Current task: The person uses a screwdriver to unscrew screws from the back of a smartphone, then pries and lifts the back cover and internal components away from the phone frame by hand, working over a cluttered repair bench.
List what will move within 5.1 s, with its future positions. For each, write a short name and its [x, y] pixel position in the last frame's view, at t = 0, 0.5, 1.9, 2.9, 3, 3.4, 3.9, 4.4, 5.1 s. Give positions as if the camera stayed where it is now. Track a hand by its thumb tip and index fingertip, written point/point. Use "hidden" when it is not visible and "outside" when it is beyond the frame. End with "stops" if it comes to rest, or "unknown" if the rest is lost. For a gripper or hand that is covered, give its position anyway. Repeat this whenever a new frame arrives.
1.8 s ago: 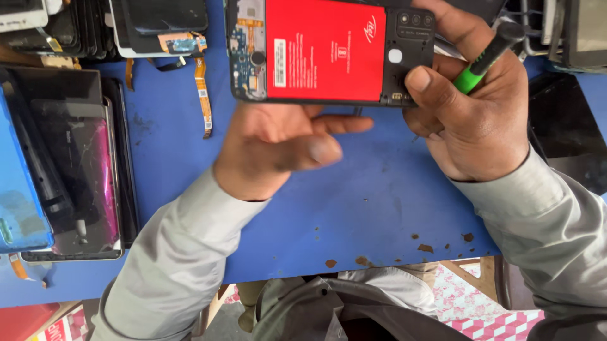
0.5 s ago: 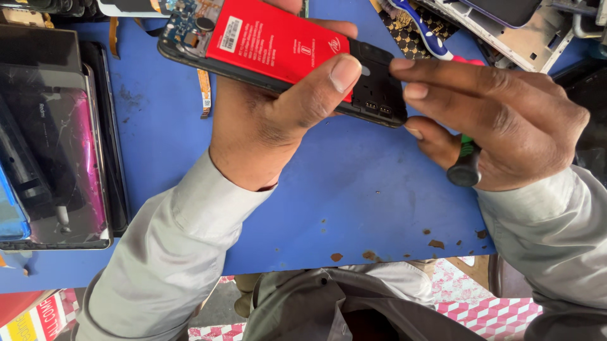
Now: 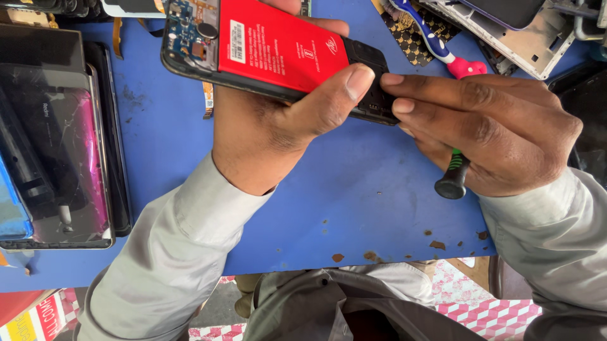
opened smartphone with red battery: [285, 52] [291, 53] [287, 52] [286, 51] [285, 50] [292, 53] [302, 71] [302, 51] [321, 60]
green and black screwdriver: [458, 157] [455, 153] [466, 171] [456, 165] [455, 164] [449, 163] [438, 163] [472, 126] [460, 111]
black plastic motherboard cover: [372, 81] [374, 75] [377, 93] [373, 94] [372, 93] [377, 82] [388, 85] [394, 67] [402, 72]
left hand: [360, 85]/[305, 16] [363, 94]/[294, 21] [345, 74]/[296, 22] [356, 83]/[300, 27] [355, 80]/[300, 25] [366, 92]/[296, 30] [380, 108]/[302, 26] [363, 104]/[302, 4] [363, 92]/[333, 3]
right hand: [404, 109]/[410, 103] [398, 105]/[412, 87] [401, 132]/[416, 116] [395, 114]/[403, 111] [399, 110]/[404, 109] [403, 106]/[404, 97] [415, 96]/[416, 85] [391, 123]/[448, 40] [375, 123]/[453, 15]

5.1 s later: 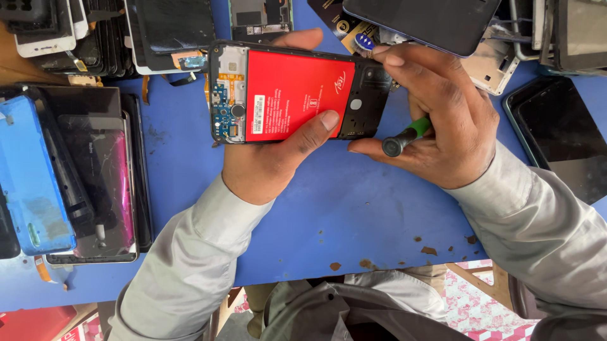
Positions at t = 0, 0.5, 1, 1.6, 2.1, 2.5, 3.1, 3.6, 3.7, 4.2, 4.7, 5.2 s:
opened smartphone with red battery: [302, 95] [306, 107] [308, 113] [303, 110] [301, 112] [299, 106] [312, 132] [310, 121] [313, 129] [313, 132] [316, 136] [312, 121]
green and black screwdriver: [420, 127] [407, 134] [410, 131] [415, 120] [413, 121] [452, 93] [458, 97] [451, 116] [459, 110] [459, 110] [459, 113] [444, 117]
black plastic motherboard cover: [367, 99] [368, 106] [370, 106] [369, 105] [367, 108] [364, 102] [389, 102] [387, 92] [388, 98] [387, 99] [388, 106] [382, 96]
left hand: [335, 117]/[306, 52] [340, 124]/[318, 75] [340, 126]/[324, 82] [335, 124]/[316, 80] [334, 124]/[317, 82] [329, 123]/[314, 66] [333, 139]/[347, 110] [332, 136]/[343, 101] [335, 140]/[344, 108] [332, 142]/[346, 113] [338, 142]/[351, 112] [337, 137]/[346, 96]
right hand: [355, 142]/[398, 54] [349, 130]/[389, 55] [352, 135]/[389, 64] [348, 135]/[395, 64] [351, 137]/[398, 67] [402, 92]/[418, 70] [394, 101]/[424, 82] [375, 113]/[421, 88] [386, 102]/[428, 79] [390, 105]/[425, 84] [388, 112]/[424, 93] [370, 132]/[421, 102]

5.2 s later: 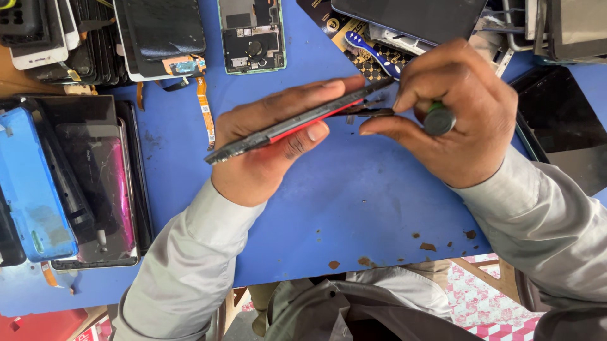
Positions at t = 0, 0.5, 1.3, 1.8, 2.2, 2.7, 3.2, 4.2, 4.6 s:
opened smartphone with red battery: [302, 120] [297, 91] [299, 89] [302, 89] [299, 88] [298, 92] [307, 91] stops
green and black screwdriver: [435, 112] [438, 109] [411, 112] [415, 112] [414, 111] [418, 109] [418, 104] [420, 104] [426, 108]
black plastic motherboard cover: [370, 93] [364, 109] [360, 101] [363, 100] [362, 100] [361, 102] [371, 99] [366, 89] [368, 92]
left hand: [327, 136]/[335, 94] [322, 114]/[309, 54] [319, 104]/[306, 48] [322, 104]/[305, 46] [321, 102]/[302, 47] [312, 97]/[307, 59] [322, 116]/[332, 80] [328, 116]/[323, 75] [324, 116]/[323, 76]
right hand: [362, 129]/[411, 97] [374, 115]/[406, 78] [357, 149]/[380, 57] [359, 143]/[392, 51] [356, 144]/[390, 53] [365, 145]/[393, 73] [383, 131]/[398, 72] [371, 131]/[390, 71] [371, 130]/[390, 74]

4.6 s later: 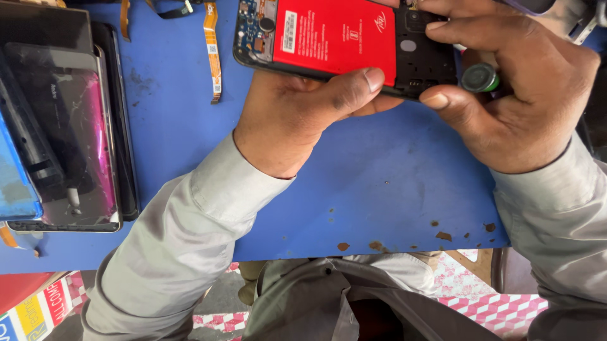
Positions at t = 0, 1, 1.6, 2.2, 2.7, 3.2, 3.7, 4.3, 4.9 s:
opened smartphone with red battery: [343, 40] [337, 33] [331, 35] [335, 37] [336, 40] [341, 41] [333, 29] stops
green and black screwdriver: [488, 82] [503, 91] [498, 114] [491, 134] [475, 146] [464, 148] [444, 169] [434, 170] [471, 173]
black plastic motherboard cover: [424, 52] [418, 72] [392, 81] [382, 92] [386, 93] [394, 94] [397, 99] [403, 106] [399, 108]
left hand: [369, 77]/[370, 25] [368, 29]/[359, 41] outside/[356, 27] outside/[356, 28] [327, 4]/[360, 28] [338, 16]/[363, 25] [337, 42]/outside [357, 93]/outside [338, 57]/outside
right hand: [415, 102]/[450, 33] [429, 101]/[457, 59] [411, 101]/[443, 76] [415, 107]/[441, 89] [429, 94]/[456, 87] [422, 100]/[452, 83] [416, 114]/[430, 110] [407, 109]/[417, 103] [426, 109]/[458, 102]

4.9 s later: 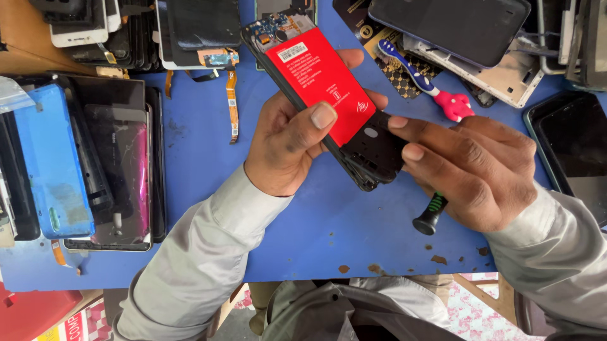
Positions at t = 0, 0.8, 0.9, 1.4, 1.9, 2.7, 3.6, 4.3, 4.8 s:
opened smartphone with red battery: [322, 92] [331, 103] [331, 104] [334, 107] [337, 108] [332, 104] [300, 83] [268, 60] [315, 88]
green and black screwdriver: [439, 199] [439, 217] [439, 214] [451, 200] [460, 196] [469, 195] [509, 120] [496, 77] [500, 55]
black plastic motherboard cover: [377, 147] [376, 154] [376, 155] [378, 154] [381, 156] [395, 156] [448, 72] [447, 41] [458, 31]
blue phone motherboard: hidden [364, 187] [363, 187] [371, 185] [380, 181] [370, 150] [359, 139] [346, 97] [378, 156]
left hand: [322, 113]/[350, 65] [319, 107]/[357, 84] [317, 106]/[358, 85] [321, 107]/[362, 91] [327, 113]/[365, 93] [324, 108]/[359, 82] [272, 131]/[315, 23] [243, 101]/[290, 1] [267, 166]/[347, 13]
right hand: [402, 147]/[418, 142] [404, 160]/[422, 158] [405, 167]/[419, 154] [413, 159]/[426, 140] [421, 146]/[432, 142] [429, 150]/[448, 148] [484, 76]/[515, 61] [508, 38]/[480, 23] [517, 42]/[489, 12]

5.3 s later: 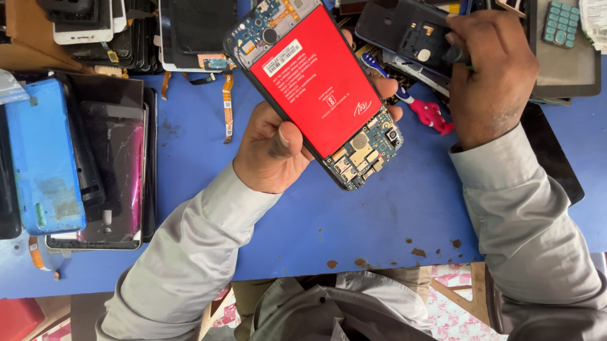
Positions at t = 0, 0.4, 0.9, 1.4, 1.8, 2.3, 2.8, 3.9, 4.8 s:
opened smartphone with red battery: [318, 87] [311, 73] [329, 75] [329, 72] [322, 64] [322, 61] [320, 60] [333, 78] [351, 95]
green and black screwdriver: [456, 57] [503, 97] [426, 145] [431, 134] [426, 140] [433, 138] [436, 132] [439, 174] [453, 163]
blue phone motherboard: [365, 149] [364, 130] [379, 121] [380, 111] [373, 102] [374, 94] [371, 97] [368, 127] [384, 138]
left hand: [280, 140]/[344, 42] [291, 134]/[342, 66] [317, 120]/[347, 93] [322, 119]/[336, 101] [325, 110]/[329, 82] [341, 118]/[326, 48] [332, 109]/[321, 41] [328, 114]/[339, 63] [336, 121]/[351, 91]
right hand: [477, 60]/[454, 28] [473, 55]/[479, 53] [380, 141]/[417, 86] [379, 143]/[419, 71] [361, 143]/[411, 68] [370, 133]/[419, 71] [368, 134]/[419, 72] [393, 141]/[393, 131] [404, 129]/[422, 126]

